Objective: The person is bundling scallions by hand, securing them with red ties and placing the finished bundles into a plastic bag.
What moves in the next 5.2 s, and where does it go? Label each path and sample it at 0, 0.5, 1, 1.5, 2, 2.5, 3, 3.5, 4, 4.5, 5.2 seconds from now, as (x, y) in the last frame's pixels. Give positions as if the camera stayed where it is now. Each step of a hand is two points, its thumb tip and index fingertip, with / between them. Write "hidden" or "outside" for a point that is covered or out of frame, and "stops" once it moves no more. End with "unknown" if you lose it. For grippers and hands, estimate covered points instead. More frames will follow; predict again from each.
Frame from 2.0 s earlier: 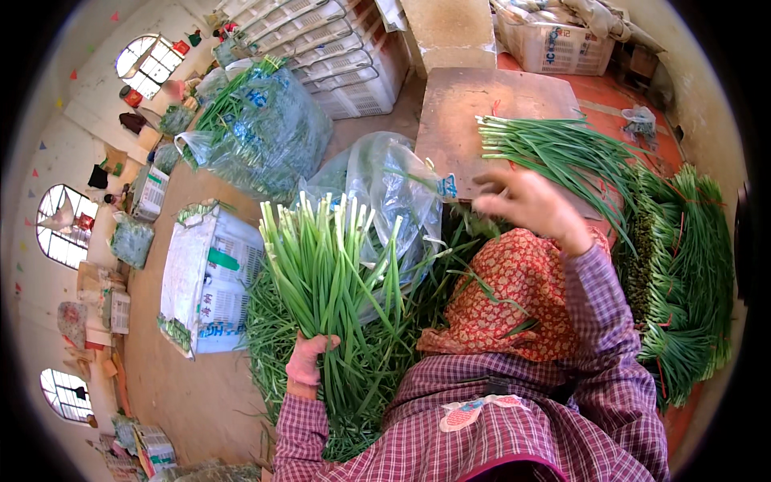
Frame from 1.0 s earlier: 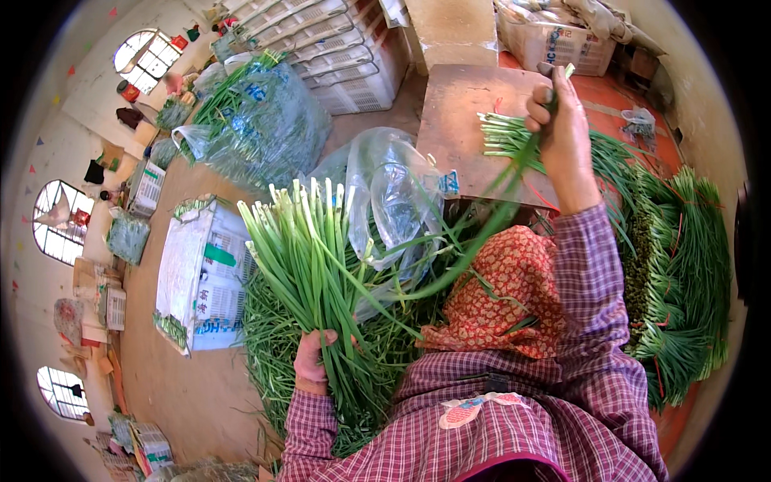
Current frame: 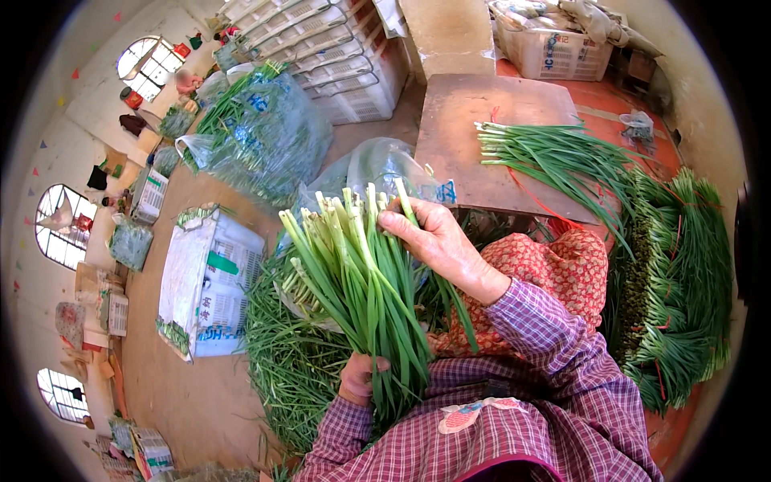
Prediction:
large bunch of scallions: (365, 287) (355, 291) (351, 287) (389, 264) (413, 215) (489, 230) (443, 286) (450, 303) (454, 301) stops
left hand: (388, 364)/(404, 313) (373, 355)/(389, 332) (363, 351)/(388, 329) (420, 320)/(411, 295) (440, 261)/(401, 226) (482, 299)/(454, 231) (331, 254)/(366, 217) (350, 271)/(367, 202) (354, 264)/(378, 208) (368, 248)/(386, 202) (382, 252)/(394, 215)
right hand: (387, 215)/(385, 224) (402, 209)/(399, 202) (435, 191)/(420, 201) (425, 179)/(394, 177) (391, 254)/(415, 186) (488, 222)/(456, 227) (460, 294)/(425, 286) (438, 258)/(430, 223) (427, 248)/(422, 233) (437, 231)/(450, 230) (437, 230)/(450, 223)

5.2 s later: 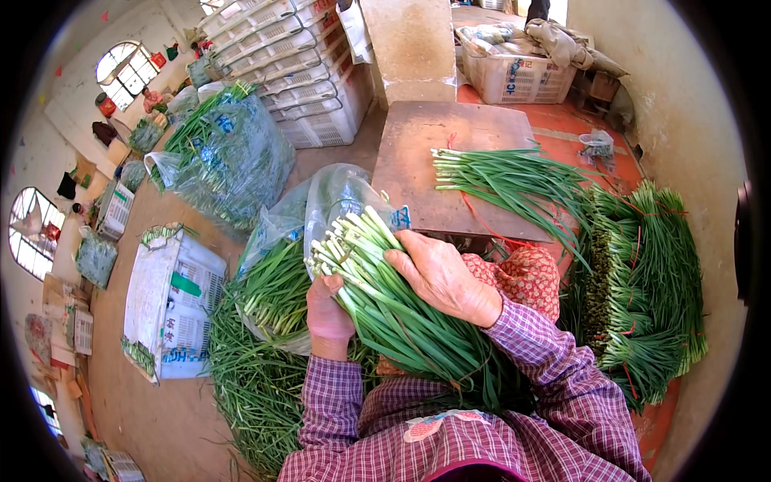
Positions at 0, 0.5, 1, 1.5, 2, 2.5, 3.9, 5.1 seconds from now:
large bunch of scallions: (410, 316) (411, 314) (415, 315) (418, 313) (421, 313) (422, 314) (430, 319) (436, 304)
left hand: (337, 277)/(349, 241) (336, 281)/(343, 225) (341, 279)/(346, 215) (331, 280)/(349, 236) (324, 270)/(345, 242) (337, 279)/(354, 226) (341, 263)/(364, 232) (353, 246)/(369, 224)
right hand: (390, 255)/(402, 248) (394, 255)/(403, 254) (394, 270)/(403, 244) (404, 244)/(401, 234) (402, 242)/(407, 231) (407, 211)/(415, 206) (383, 253)/(390, 230) (150, 74)/(190, 75)

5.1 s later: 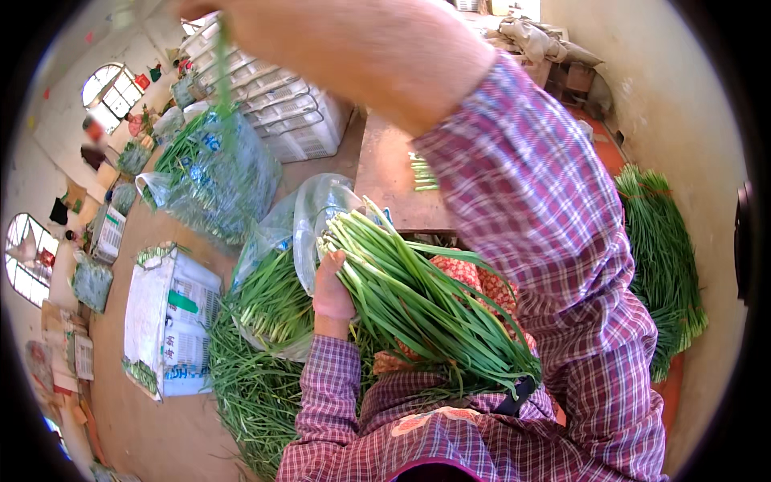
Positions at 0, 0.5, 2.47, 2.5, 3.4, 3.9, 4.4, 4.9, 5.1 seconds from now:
large bunch of scallions: (419, 299) (417, 315) (406, 319) (406, 319) (405, 316) (411, 315) (416, 311) stops
thin green scallion stalk: hidden hidden hidden hidden hidden hidden hidden (184, 304) (314, 352)
left hand: (334, 249)/(350, 229) (329, 266)/(345, 233) (325, 276)/(341, 242) (324, 276)/(341, 242) (325, 278)/(341, 243) (343, 269)/(353, 234) (351, 262)/(357, 235) (350, 263)/(355, 228) (349, 265)/(362, 239)
right hand: (146, 101)/(178, 100) (377, 275)/(387, 265) (373, 281)/(377, 267) (372, 281)/(378, 266) (377, 279)/(389, 269) (374, 263)/(384, 252) (326, 236)/(340, 225) (217, 176)/(258, 125) (371, 262)/(382, 230)

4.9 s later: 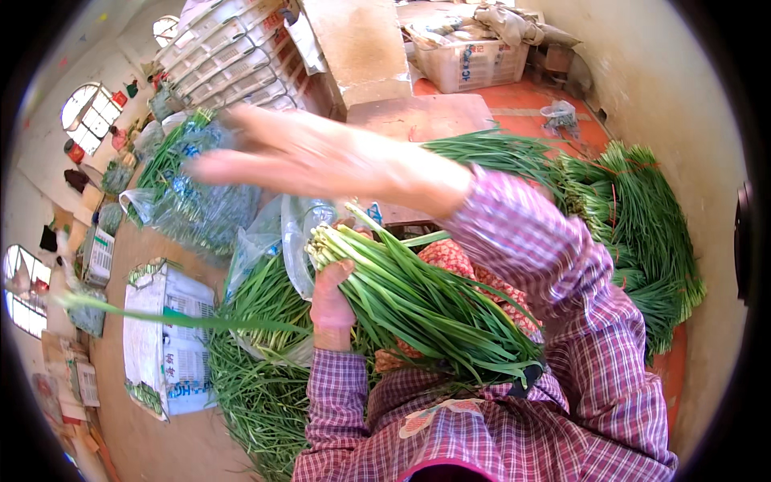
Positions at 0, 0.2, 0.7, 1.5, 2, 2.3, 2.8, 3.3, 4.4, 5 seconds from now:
large bunch of scallions: (416, 296) (417, 301) (416, 309) (324, 262) (245, 204) (215, 198) (230, 167) (361, 157) (406, 308) (407, 312)
thin green scallion stalk: (181, 319) (319, 355) hidden hidden hidden hidden hidden hidden hidden hidden
left hand: (348, 261)/(350, 225) (347, 263)/(357, 236) (337, 258)/(349, 213) (232, 155)/(257, 135) (168, 74)/(179, 77) (138, 84)/(137, 87) (372, 105)/(366, 58) (512, 177)/(520, 159) (510, 338)/(521, 316) (514, 348)/(526, 328)
right hand: (203, 181)/(243, 125) (370, 259)/(378, 225) (368, 265)/(376, 278) (284, 197)/(306, 179) (256, 225)/(246, 156) (381, 285)/(369, 277) (372, 227)/(381, 141) (367, 221)/(367, 167) (430, 239)/(423, 228) (396, 262)/(404, 261)

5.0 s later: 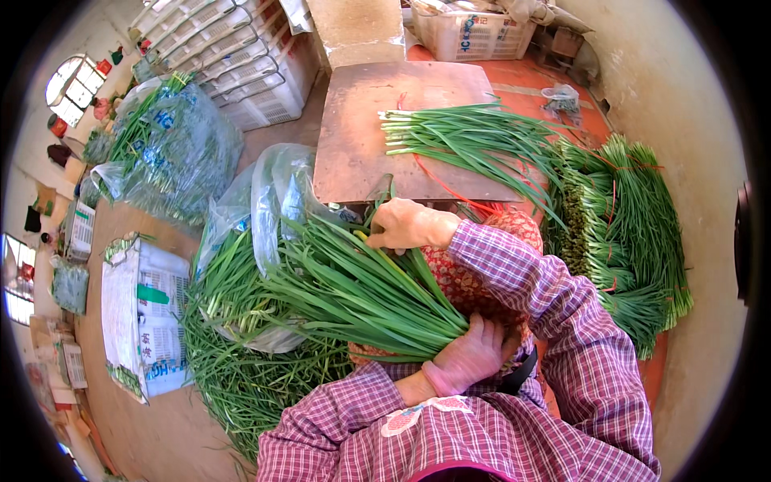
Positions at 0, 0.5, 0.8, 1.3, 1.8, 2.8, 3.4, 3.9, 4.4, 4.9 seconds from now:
large bunch of scallions: (383, 299) (382, 300) (382, 297) (382, 299) (381, 295) (332, 185) (519, 61) (475, 141) (463, 135) (453, 138)
yellowed scallion leaf: (383, 255) (399, 198) (300, 91) hidden hidden hidden hidden hidden hidden hidden
left hand: (496, 346)/(511, 327) (501, 345)/(517, 324) (498, 347)/(513, 329) (499, 347)/(513, 327) (499, 345)/(513, 326) (389, 125)/outside (479, 30)/outside (387, 111)/(357, 87) (433, 156)/(416, 101) (283, 216)/(278, 204)
right hand: (373, 244)/(382, 242) (389, 154)/(398, 161) (331, 89)/(318, 103) (364, 248)/(373, 241) (377, 250)/(380, 243) (333, 329)/(356, 103) (511, 92)/(521, 27) (447, 163)/(434, 110) (439, 148)/(438, 104) (445, 171)/(443, 119)

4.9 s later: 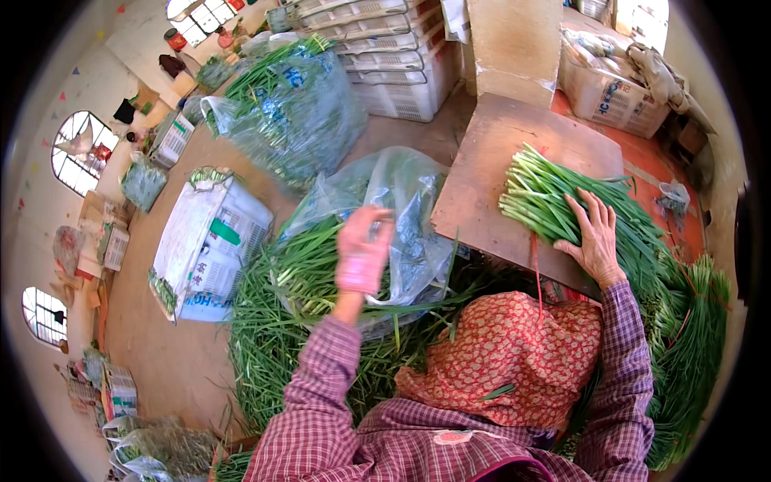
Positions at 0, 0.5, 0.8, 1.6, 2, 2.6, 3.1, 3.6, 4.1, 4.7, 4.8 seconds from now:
small handful of scallions: hidden (336, 232) (346, 259) (370, 263) (391, 274) (409, 290) (415, 290) (417, 287) (374, 263) (341, 274) (343, 269)
left hand: (394, 224)/(393, 211) (326, 246)/(321, 239) (344, 277)/(335, 255) (286, 305)/(281, 298) (301, 281)/(290, 261) (292, 278)/(286, 260) (285, 275)/(280, 257) (284, 279)/(274, 259) (309, 292)/(296, 274) (313, 299)/(292, 274) (313, 298)/(294, 271)
right hand: (559, 244)/(577, 192) (473, 259)/(477, 224) (338, 253)/(333, 245) (333, 259)/(345, 253) (356, 274)/(364, 268) (353, 293)/(365, 285) (358, 291)/(370, 284) (355, 284)/(366, 276) (326, 260)/(326, 255) (317, 306)/(283, 282) (318, 297)/(289, 275)

